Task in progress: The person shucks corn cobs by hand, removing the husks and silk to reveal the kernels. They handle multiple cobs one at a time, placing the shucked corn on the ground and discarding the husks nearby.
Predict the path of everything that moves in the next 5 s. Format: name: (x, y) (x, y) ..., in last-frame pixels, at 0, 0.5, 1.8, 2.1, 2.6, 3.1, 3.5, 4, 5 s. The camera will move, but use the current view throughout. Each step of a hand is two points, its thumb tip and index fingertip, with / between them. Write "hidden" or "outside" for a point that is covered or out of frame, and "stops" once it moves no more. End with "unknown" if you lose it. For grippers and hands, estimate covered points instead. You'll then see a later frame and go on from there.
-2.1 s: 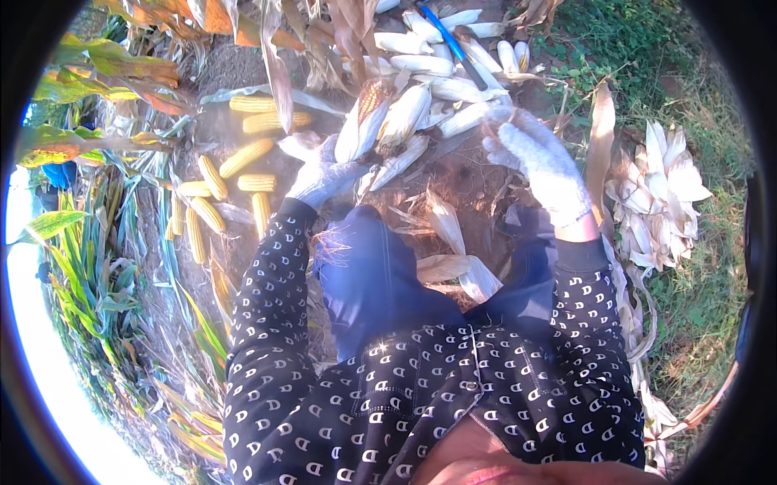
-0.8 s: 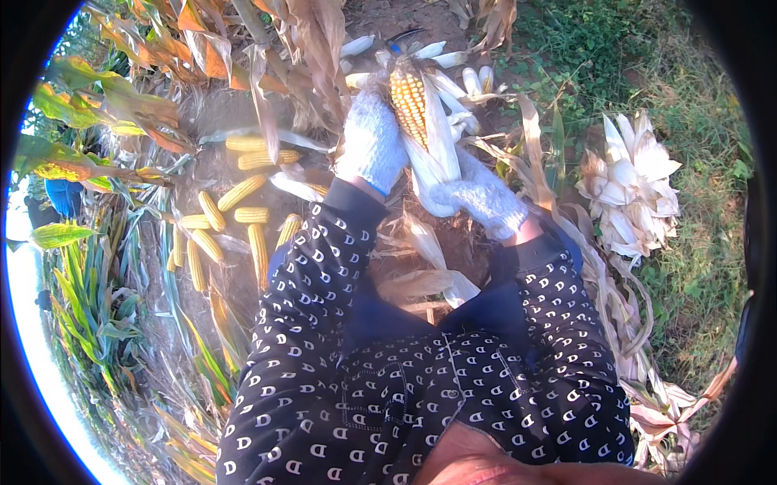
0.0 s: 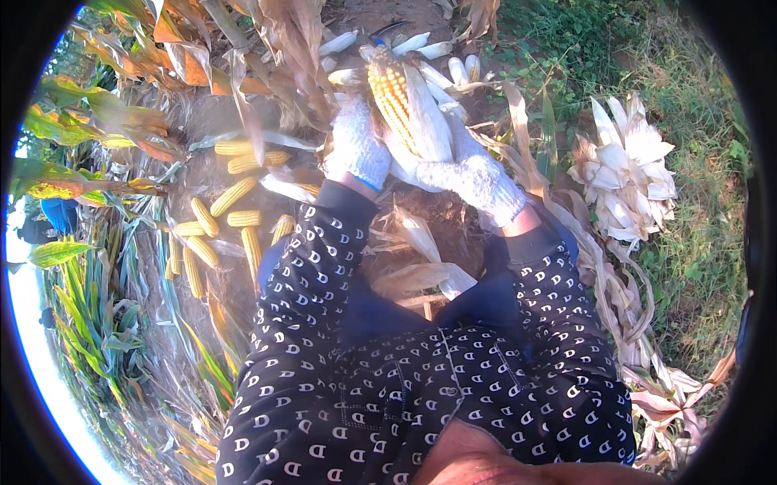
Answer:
large yellow corn cob: (403, 115) (463, 169) (420, 130) (443, 122) (513, 110) (510, 115) (506, 110) (507, 111) (307, 117)
thin pale corn husk: hidden hidden (349, 147) (404, 171) (418, 141) (473, 113) (469, 125) (470, 148) (414, 212)
left hand: (362, 87)/(382, 77) (477, 161)/(490, 151) (371, 92)/(377, 94) (367, 83)/(381, 87) (345, 73)/(336, 71) (491, 182)/(473, 126) (483, 181)/(475, 158) (482, 200)/(472, 184) (280, 107)/(299, 107)
right hand: (417, 169)/(421, 115) (430, 147)/(415, 134) (412, 157)/(416, 133) (438, 138)/(433, 118) (531, 100)/(516, 81) (539, 103)/(507, 87) (471, 124)/(496, 87) (471, 133)/(476, 95) (482, 98)/(458, 98)

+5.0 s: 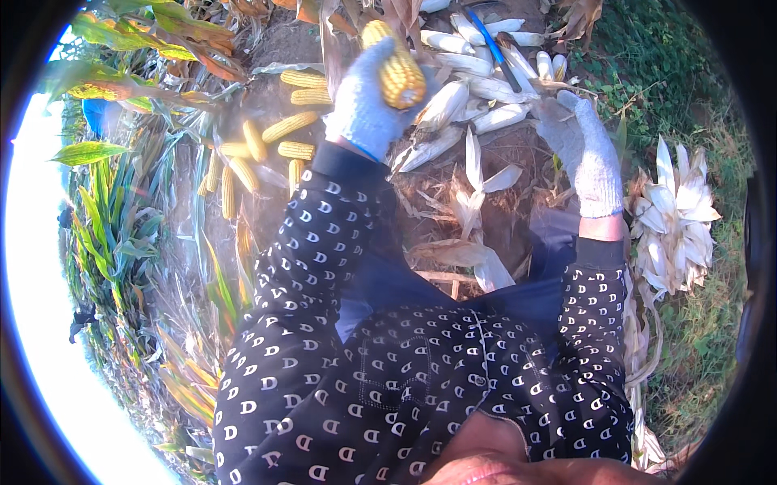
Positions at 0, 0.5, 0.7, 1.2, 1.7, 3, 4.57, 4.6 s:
large yellow corn cob: (393, 65) (229, 115) stops
yellow corn cob: (365, 132) (365, 132) (367, 136) (368, 140) (444, 33) (505, 92) (604, 120) (599, 120)
left hand: (380, 45)/(396, 52) (349, 136)/(348, 127) (363, 144)/(365, 137) (366, 159)/(363, 142) (457, 62)/(449, 42) (484, 78)/(484, 53) (520, 134)/(520, 109) (522, 124)/(519, 97)
right hand: (581, 103)/(556, 94) (575, 119)/(549, 112) (561, 116)/(540, 115) (540, 121)/(528, 118) (479, 152)/(492, 118) (502, 165)/(519, 115) (582, 113)/(592, 97) (574, 115)/(587, 98)

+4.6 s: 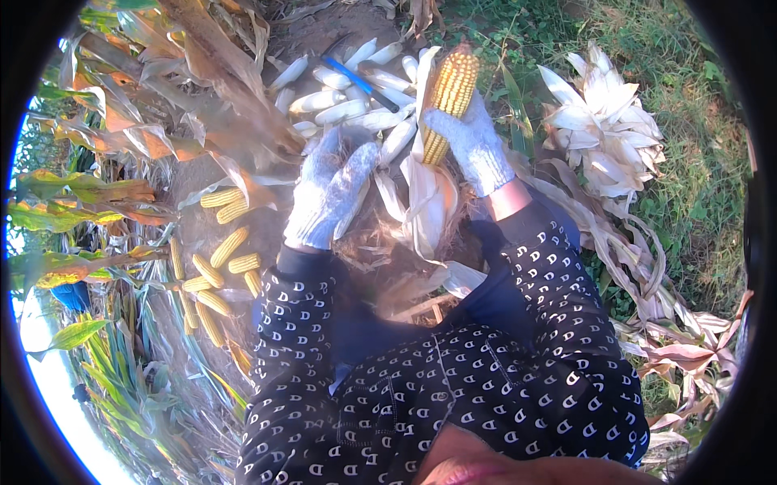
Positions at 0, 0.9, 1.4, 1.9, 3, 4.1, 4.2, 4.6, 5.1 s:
yellow corn cob: (448, 103) (433, 117) (461, 102) (439, 114) (369, 187) (365, 159) (325, 160) (170, 243) (170, 243)
pale corn husk with silk: (427, 206) (429, 210) (444, 206) (427, 237) (436, 254) (451, 235) stops
left hand: (377, 160)/(368, 134) (361, 110)/(375, 119) (387, 147)/(379, 124) (437, 173)/(401, 112) (426, 177)/(412, 155) (369, 150)/(382, 153) (319, 151)/(340, 150) (154, 193)/(170, 190) (166, 160)/(178, 145)
right hand: (430, 112)/(439, 84) (419, 124)/(420, 93) (445, 109)/(457, 71) (417, 140)/(424, 97) (366, 186)/(361, 140) (426, 101)/(415, 105) (424, 102)/(415, 106) (401, 135)/(395, 139) (346, 181)/(344, 179)

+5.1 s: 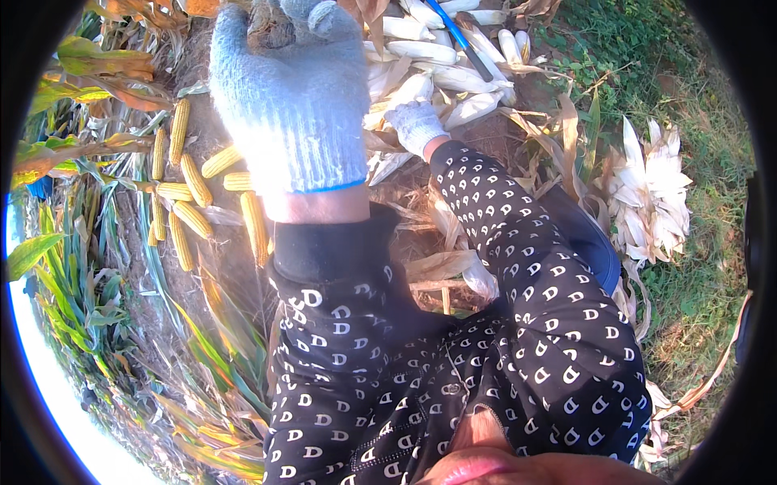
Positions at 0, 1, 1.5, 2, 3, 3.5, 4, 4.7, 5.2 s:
corn cob with dark tip: (410, 95) (514, 89) (578, 113) (540, 107) (477, 79) (492, 113) (473, 106) (501, 105) (545, 120)
long dry corn leaf: hidden (539, 53) outside (414, 137) hidden hidden hidden hidden hidden
left hand: (223, 12)/outside (517, 69)/outside (354, 58)/(342, 31) (563, 116)/(527, 57) (451, 53)/(445, 29) (445, 22)/(447, 13) (454, 84)/(446, 54) (444, 55)/(443, 46) (522, 78)/(538, 79)
right hand: (398, 125)/(395, 121) (535, 74)/(549, 53) (578, 108)/(595, 97) (530, 124)/(549, 100) (499, 169)/(499, 115) (526, 178)/(479, 135) (527, 196)/(527, 124) (492, 155)/(506, 100) (544, 101)/(514, 85)

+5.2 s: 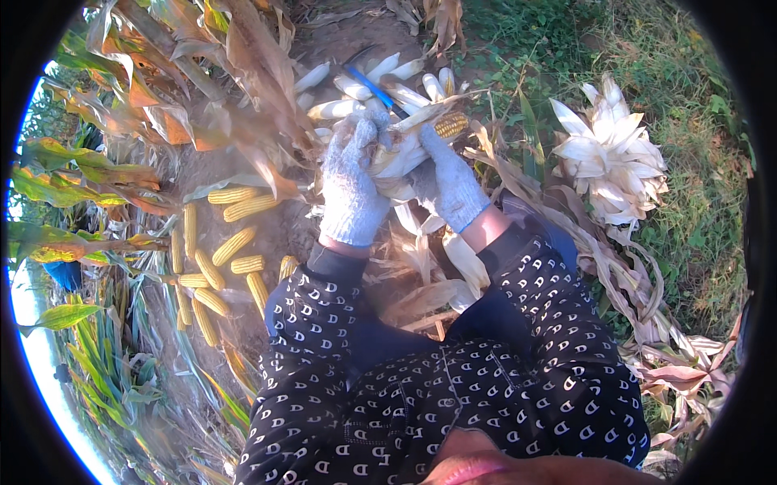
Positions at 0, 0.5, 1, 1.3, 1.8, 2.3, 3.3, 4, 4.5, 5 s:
corn cob with dark tip: (422, 139) (445, 120) (405, 141) (396, 130) (415, 136) (422, 141) (420, 134) (386, 141) (448, 126) (456, 119)
leafy pale corn husk: hidden (436, 218) (440, 261) (440, 255) (371, 163) (368, 155) (427, 251) (443, 254) (430, 193) (423, 180)
left hand: (361, 122)/(380, 115) (413, 172)/(378, 136) (373, 125)/(377, 124) (364, 120)/(365, 121) (364, 128)/(363, 124) (336, 119)/(342, 115) (423, 158)/(375, 102) (354, 130)/(363, 125) (301, 118)/(316, 120) (338, 117)/(308, 95)
right hand: (427, 124)/(405, 123) (433, 132)/(442, 103) (391, 185)/(393, 134) (393, 175)/(405, 132) (411, 140)/(409, 124) (417, 132)/(407, 126) (405, 179)/(412, 135) (385, 179)/(394, 139) (445, 116)/(435, 104) (438, 125)/(457, 103)

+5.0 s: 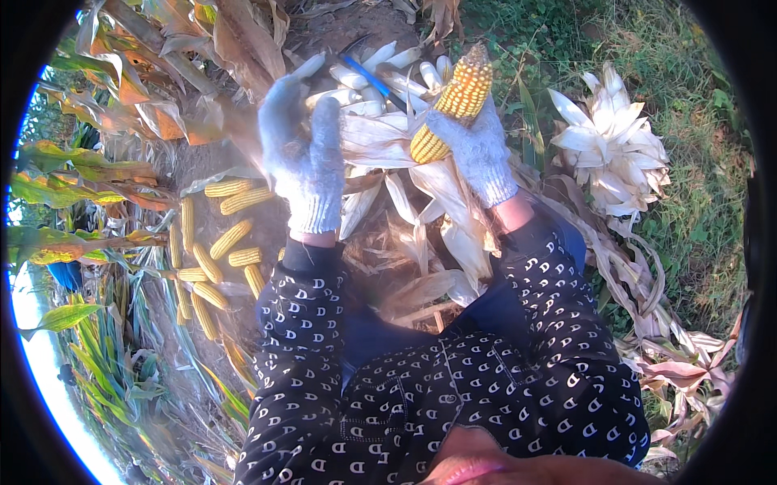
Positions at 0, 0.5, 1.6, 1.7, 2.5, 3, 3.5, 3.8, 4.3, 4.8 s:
corn cob with dark tip: (452, 107) (462, 112) (363, 234) (427, 133) (465, 126) (313, 154) (201, 255) stops
corn ear in white husk: (358, 206) (358, 206) (358, 206) (358, 206) (358, 206) (358, 206) (358, 206) (370, 207) (372, 223) (446, 116)
leafy pale corn husk: (419, 170) (448, 214) (434, 198) (428, 248) (424, 247) (424, 247) (424, 247) (424, 247) (424, 247) hidden
left hand: (328, 107)/(298, 85) (440, 186)/(415, 135) (434, 182)/(426, 155) (434, 180)/(428, 156) (448, 178)/(405, 135) (288, 153)/(317, 148) (175, 159)/(189, 149) (188, 139)/(207, 125) (210, 128)/(230, 110) (372, 120)/(350, 106)
right hand: (432, 113)/(452, 90) (458, 103)/(453, 92) (369, 214)/(372, 168) (397, 159)/(411, 115) (481, 95)/(466, 97) (452, 103)/(440, 112) (370, 205)/(372, 211) (358, 218)/(366, 221) (370, 217)/(367, 215) (449, 114)/(434, 112)

